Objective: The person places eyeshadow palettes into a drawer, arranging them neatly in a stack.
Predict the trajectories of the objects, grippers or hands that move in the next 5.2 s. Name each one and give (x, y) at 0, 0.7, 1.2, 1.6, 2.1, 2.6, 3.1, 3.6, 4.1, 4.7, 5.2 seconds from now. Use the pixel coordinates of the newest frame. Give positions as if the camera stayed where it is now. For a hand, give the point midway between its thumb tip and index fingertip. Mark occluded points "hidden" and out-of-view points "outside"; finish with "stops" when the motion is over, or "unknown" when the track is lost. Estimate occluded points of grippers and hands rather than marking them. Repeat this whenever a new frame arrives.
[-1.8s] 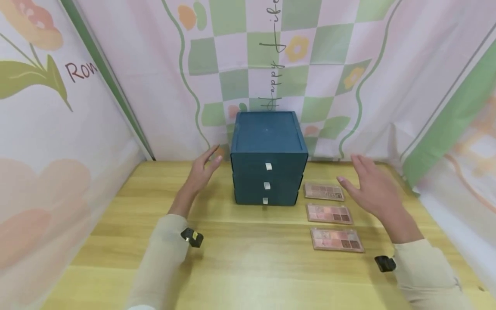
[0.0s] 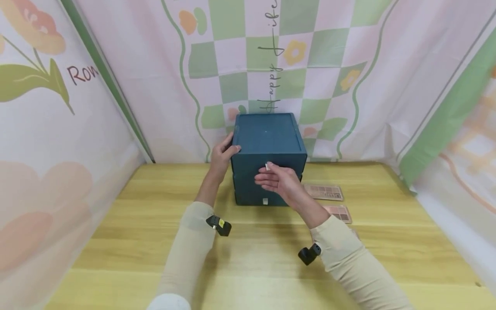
teal plastic drawer with white pull tab: (269, 164) (269, 164) (270, 168) (271, 170) (271, 173) (271, 175) (272, 178) (272, 181) (273, 184) (273, 188) (275, 190)
right hand: (273, 167) (274, 171) (274, 175) (274, 181) (275, 187) (275, 193) (275, 200) (276, 205) (276, 210) (278, 219) (281, 224)

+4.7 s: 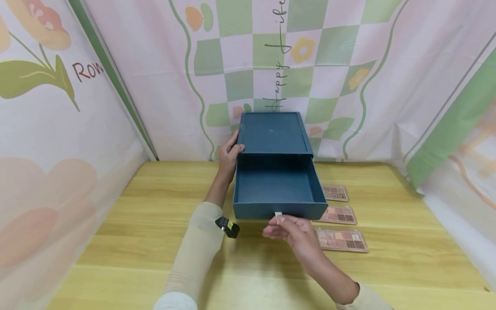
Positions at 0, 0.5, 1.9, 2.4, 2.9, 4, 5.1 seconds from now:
right hand: (283, 220) (286, 225) (281, 231) (312, 241) (350, 232) (352, 191) (344, 193)

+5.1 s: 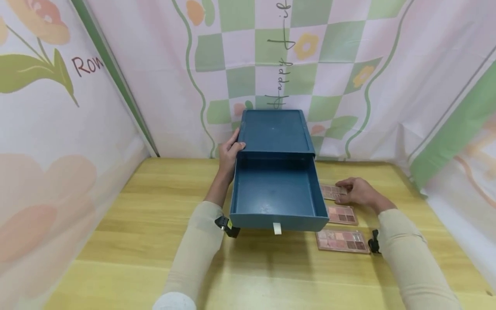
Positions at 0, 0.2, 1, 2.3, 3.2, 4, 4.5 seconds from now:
brown eyeshadow palette with lettering: (334, 193) (334, 193) (335, 189) (340, 177) (344, 170) (344, 163) (322, 168)
right hand: (345, 193) (345, 193) (350, 189) (356, 179) (365, 173) (365, 167) (342, 172)

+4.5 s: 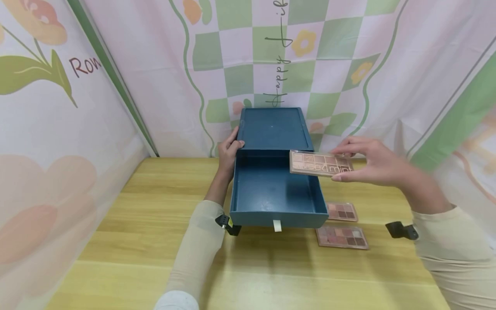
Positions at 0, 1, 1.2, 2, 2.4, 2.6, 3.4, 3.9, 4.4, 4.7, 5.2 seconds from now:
brown eyeshadow palette with lettering: (321, 164) (279, 175) (273, 177) (262, 185) stops
right hand: (341, 168) (300, 177) (293, 179) (281, 186) (280, 188) (281, 188) (302, 182) (330, 183) (355, 186) (357, 196) (353, 207)

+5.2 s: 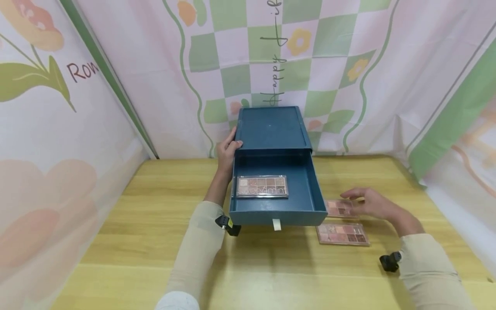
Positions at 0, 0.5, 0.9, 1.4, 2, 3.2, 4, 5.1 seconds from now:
pink and peach eyeshadow palette: (339, 208) (339, 208) (340, 208) (339, 209) (340, 208) (341, 192) (345, 180) (341, 167)
right hand: (353, 204) (350, 209) (350, 209) (351, 209) (351, 208) (358, 193) (367, 183) (364, 169)

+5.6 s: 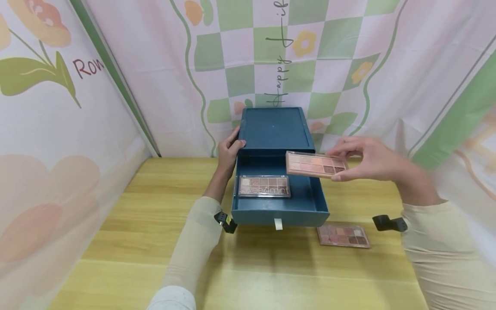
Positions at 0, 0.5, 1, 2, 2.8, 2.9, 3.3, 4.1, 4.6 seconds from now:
pink and peach eyeshadow palette: (316, 165) (291, 167) (273, 174) (264, 181) stops
right hand: (339, 169) (313, 169) (293, 174) (284, 183) (308, 175) (315, 174) (337, 182) (361, 213) (360, 230)

